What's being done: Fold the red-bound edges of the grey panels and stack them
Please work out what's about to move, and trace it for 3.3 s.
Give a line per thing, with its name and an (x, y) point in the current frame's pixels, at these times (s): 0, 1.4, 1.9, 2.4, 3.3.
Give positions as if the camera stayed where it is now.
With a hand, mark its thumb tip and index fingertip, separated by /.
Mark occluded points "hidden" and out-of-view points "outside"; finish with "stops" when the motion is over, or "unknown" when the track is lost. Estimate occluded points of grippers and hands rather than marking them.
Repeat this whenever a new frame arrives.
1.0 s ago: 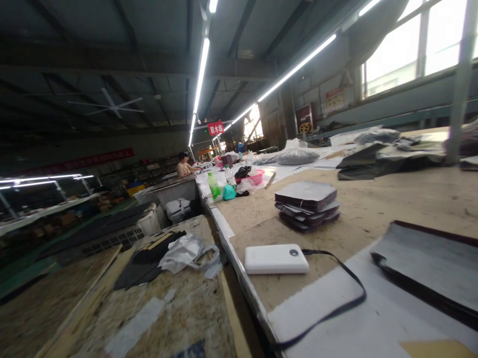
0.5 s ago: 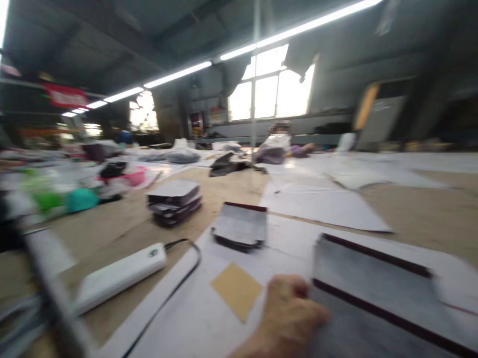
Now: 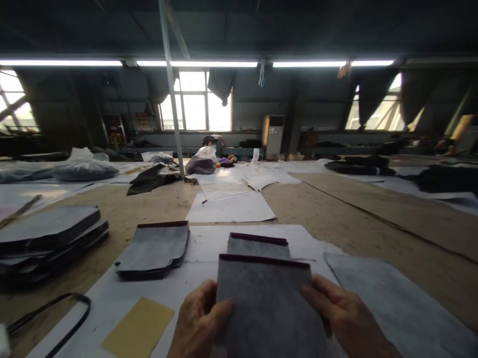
grey panel with red edge: (267, 306) hidden hidden (259, 267) (259, 267)

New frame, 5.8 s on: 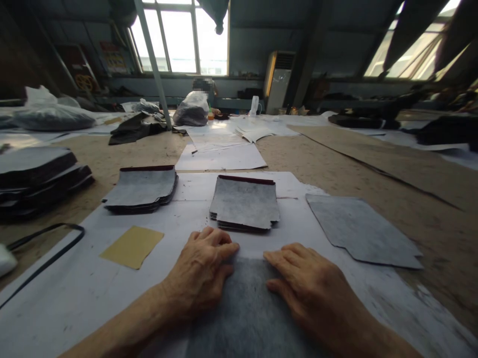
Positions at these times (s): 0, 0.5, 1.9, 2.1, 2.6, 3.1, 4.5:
grey panel with red edge: (245, 308) (247, 312) (220, 305) (230, 307) (231, 308) (231, 308) (274, 317)
left hand: (223, 265)/(242, 254) (226, 262)/(248, 264) (202, 266)/(225, 263) (207, 261)/(227, 268) (206, 268)/(223, 275) (194, 256)/(208, 268) (281, 264)/(294, 268)
right hand: (276, 274)/(270, 265) (281, 271)/(264, 268) (261, 279)/(245, 275) (255, 272)/(239, 264) (236, 275)/(225, 275) (240, 282)/(216, 269) (340, 306)/(311, 284)

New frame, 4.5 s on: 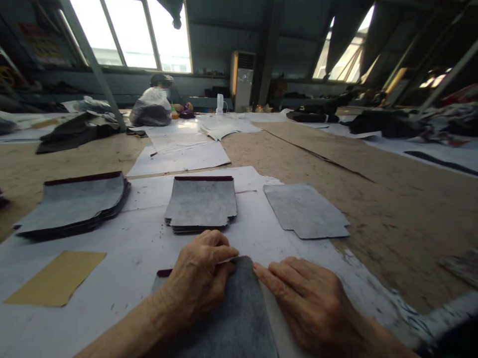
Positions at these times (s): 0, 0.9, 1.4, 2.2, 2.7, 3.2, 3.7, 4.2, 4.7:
grey panel with red edge: (220, 313) (223, 299) (223, 299) (221, 303) (225, 306) (219, 314) (213, 310) (193, 310) (193, 202)
left hand: (232, 257)/(246, 258) (232, 264)/(257, 263) (231, 265)/(256, 264) (233, 273)/(252, 273) (205, 276)/(235, 264) (203, 278)/(234, 259) (202, 268)/(222, 246) (190, 256)/(180, 278) (116, 194)/(127, 189)
right hand: (281, 285)/(257, 270) (275, 283)/(253, 269) (282, 287)/(263, 288) (278, 280)/(252, 264) (281, 281)/(248, 268) (250, 261)/(245, 265) (232, 261)/(234, 271) (234, 245)/(239, 258) (221, 171)/(225, 179)

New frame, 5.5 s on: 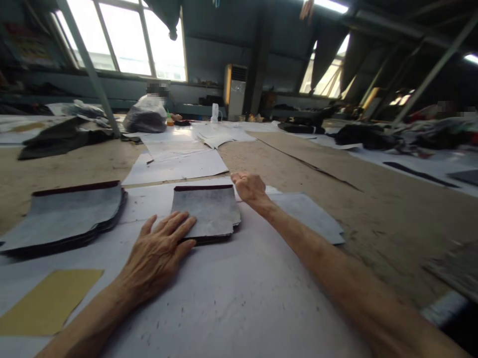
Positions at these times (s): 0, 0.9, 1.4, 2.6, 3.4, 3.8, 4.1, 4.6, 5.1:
grey panel with red edge: (308, 215) (313, 201) (351, 251) (340, 248) (397, 263) hidden (369, 315) (221, 352) (215, 345)
left hand: (194, 236)/(200, 219) (190, 239)/(192, 215) (204, 256)/(224, 244) (287, 270)/(289, 267) (277, 271)/(281, 249) (260, 248)/(258, 239) (216, 275)/(216, 254) (197, 292)/(212, 278) (201, 289)/(223, 287)
right hand: (233, 179)/(238, 181) (322, 218)/(312, 216) (319, 270)/(332, 291) (306, 277)/(301, 279) unknown

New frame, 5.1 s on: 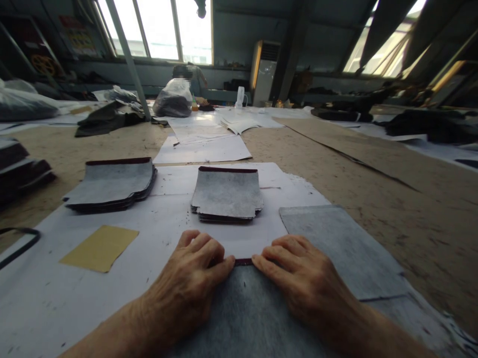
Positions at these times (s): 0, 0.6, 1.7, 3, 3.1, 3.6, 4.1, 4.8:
grey panel with red edge: (245, 308) (238, 314) (228, 314) (222, 301) (224, 302) (242, 303) (266, 306) (262, 296)
left hand: (221, 261)/(241, 264) (218, 269)/(241, 269) (194, 265)/(218, 263) (171, 300)/(198, 283) (171, 302)/(199, 283) (168, 284)/(197, 273) (271, 259)/(283, 267) (269, 267)/(289, 264)
right hand: (269, 265)/(254, 263) (261, 278)/(248, 273) (247, 281)/(226, 265) (228, 278)/(193, 263) (230, 279)/(192, 261) (303, 270)/(283, 262) (316, 288)/(288, 268) (312, 287)/(285, 266)

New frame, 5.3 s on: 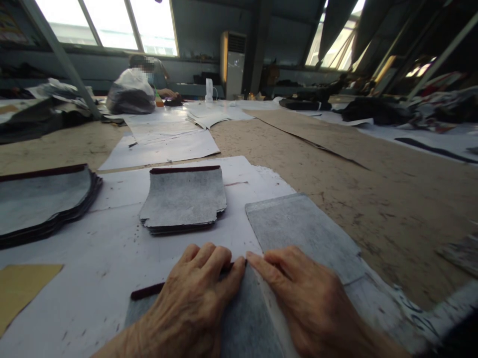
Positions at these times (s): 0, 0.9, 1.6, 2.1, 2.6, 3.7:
grey panel with red edge: (215, 320) (216, 332) (184, 285) (122, 299) (183, 201) (183, 198)
left hand: (224, 292)/(249, 265) (187, 287)/(206, 265) (174, 262)/(176, 260) (110, 229)/(128, 238) (119, 210)/(134, 195) (175, 236)/(180, 209)
right hand: (280, 279)/(250, 258) (234, 261)/(227, 263) unknown

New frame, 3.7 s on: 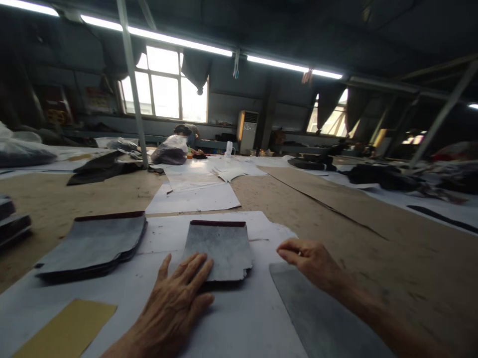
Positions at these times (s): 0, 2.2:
grey panel with red edge: (321, 313) (426, 259)
left hand: (207, 290)/(213, 263) (292, 322)/(287, 285)
right hand: (279, 249)/(276, 254) (443, 233)/(445, 242)

